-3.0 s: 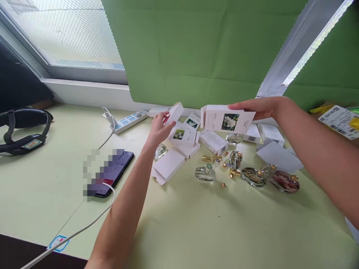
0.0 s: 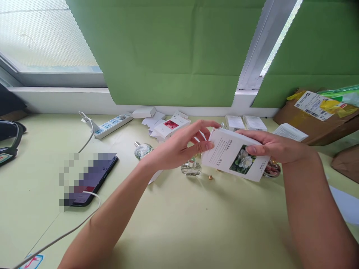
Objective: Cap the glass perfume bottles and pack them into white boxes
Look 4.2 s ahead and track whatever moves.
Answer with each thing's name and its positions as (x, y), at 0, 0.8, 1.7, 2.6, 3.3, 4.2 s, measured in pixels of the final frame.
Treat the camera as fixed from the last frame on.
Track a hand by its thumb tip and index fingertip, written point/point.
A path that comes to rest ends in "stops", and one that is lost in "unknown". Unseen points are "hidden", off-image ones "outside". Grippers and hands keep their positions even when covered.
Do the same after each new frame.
white perfume box with white flower picture: (236, 155) (232, 154) (230, 191) (180, 237) stops
plain white cardboard box insert: (155, 176) (155, 176) (155, 176) (155, 167) (173, 162) (242, 90)
left hand: (213, 145)/(222, 129) (212, 148)/(226, 117) (233, 167)/(246, 121) (169, 164)/(169, 152) (191, 145)/(194, 149) (221, 215)/(211, 191)
right hand: (246, 150)/(225, 139) (243, 151)/(223, 138) (241, 183)/(220, 170) (175, 217)/(164, 212) (191, 164)/(181, 145) (238, 120)/(250, 111)

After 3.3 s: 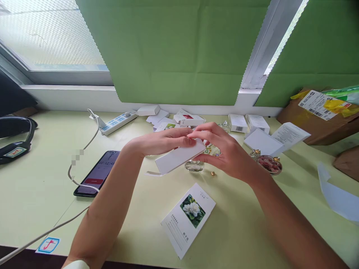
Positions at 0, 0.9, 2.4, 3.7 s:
white perfume box with white flower picture: (188, 220) (188, 220) (205, 174) hidden
plain white cardboard box insert: (179, 156) (246, 89) (334, 63) (278, 67)
left hand: (196, 141)/(198, 145) (223, 205)/(214, 184) (208, 146)/(218, 104) unknown
right hand: (197, 158)/(188, 140) (241, 118)/(253, 109) (286, 113)/(277, 104) (238, 120)/(241, 106)

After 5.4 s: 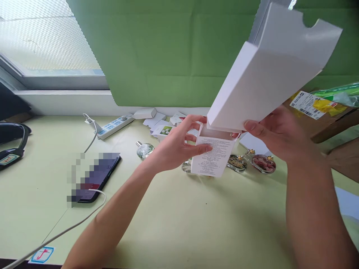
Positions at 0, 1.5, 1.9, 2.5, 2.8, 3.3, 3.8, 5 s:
white perfume box with white flower picture: (212, 154) (216, 161) (224, 179) (213, 187) (211, 188) (212, 187) stops
plain white cardboard box insert: (269, 75) (244, 114) (235, 139) (213, 152) (212, 153) (219, 154) (220, 154) (215, 160)
left hand: (211, 147)/(208, 124) (220, 154)/(212, 132) (220, 180)/(212, 161) (207, 184)/(200, 166) (205, 179)/(198, 166) (206, 179)/(200, 167) (206, 182)/(199, 169) (206, 181)/(197, 166)
right hand: (242, 123)/(242, 111) (244, 136)/(237, 125) (242, 157)/(231, 150) (222, 169)/(210, 153) (222, 171)/(208, 154) (224, 165)/(215, 139) (228, 152)/(227, 138) (222, 158)/(218, 149)

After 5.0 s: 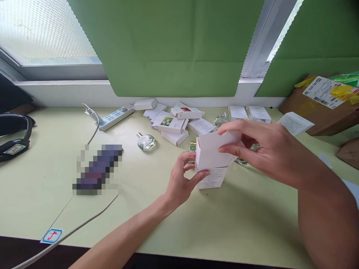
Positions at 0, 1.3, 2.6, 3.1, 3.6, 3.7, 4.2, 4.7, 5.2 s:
white perfume box with white flower picture: (212, 177) (212, 177) (211, 171) (211, 171) (215, 170) (217, 171) (225, 183) (225, 181) (217, 182)
plain white cardboard box insert: (217, 151) (216, 160) (210, 162) (209, 165) hidden hidden hidden hidden hidden
left hand: (207, 173)/(198, 157) (207, 174)/(200, 155) (206, 176)/(208, 163) (208, 176)/(205, 161) (204, 177)/(210, 170) (205, 179)/(212, 173) (213, 191)/(219, 187) (212, 192)/(218, 188) (204, 178)/(206, 167)
right hand: (225, 149)/(220, 139) (223, 155)/(225, 158) (225, 167)/(231, 176) (225, 172)/(227, 181) (236, 169)/(223, 163) (240, 153)/(229, 149) (227, 132)/(226, 128) (195, 160)/(188, 147) (196, 159)/(189, 142)

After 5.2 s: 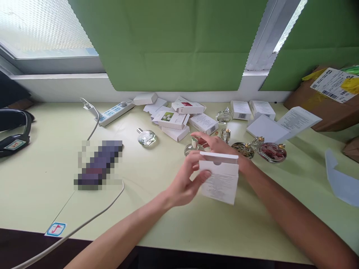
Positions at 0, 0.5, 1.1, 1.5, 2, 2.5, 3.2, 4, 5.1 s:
white perfume box with white flower picture: (219, 178) (176, 184) (208, 166) (212, 168) (206, 168) (206, 169) (208, 171) (209, 173) (208, 160)
round glass perfume bottle with silver cap: (194, 149) (198, 144) (206, 136) (229, 123) (233, 123) (234, 126) (232, 127) (229, 131) (219, 131)
left hand: (206, 174)/(208, 163) (183, 155)/(191, 149) (198, 162)/(199, 155) (201, 170)/(205, 160) (193, 155)/(193, 146) (193, 155)/(194, 146) (194, 156)/(196, 146) (196, 156)/(197, 146) (199, 160)/(196, 143)
right hand: (197, 155)/(190, 137) (197, 154)/(189, 139) (206, 138)/(204, 119) (237, 123)/(243, 87) (239, 122)/(252, 79) (238, 123)/(253, 78) (234, 126)/(245, 84) (231, 128)/(240, 88) (223, 132)/(223, 98)

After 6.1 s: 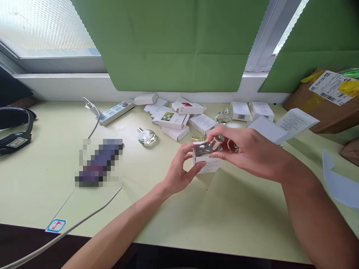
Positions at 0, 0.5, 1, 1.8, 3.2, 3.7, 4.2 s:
left hand: (203, 165)/(199, 146) (203, 166)/(201, 147) (203, 165)/(200, 145) (202, 165)/(200, 148) (202, 164)/(199, 149) (196, 160)/(199, 160) (194, 157)/(201, 152)
right hand: (214, 154)/(209, 145) (221, 154)/(212, 156) (217, 156)/(204, 156) (216, 165)/(205, 162) (222, 154)/(211, 153) (224, 146)/(213, 146) (218, 154)/(210, 151)

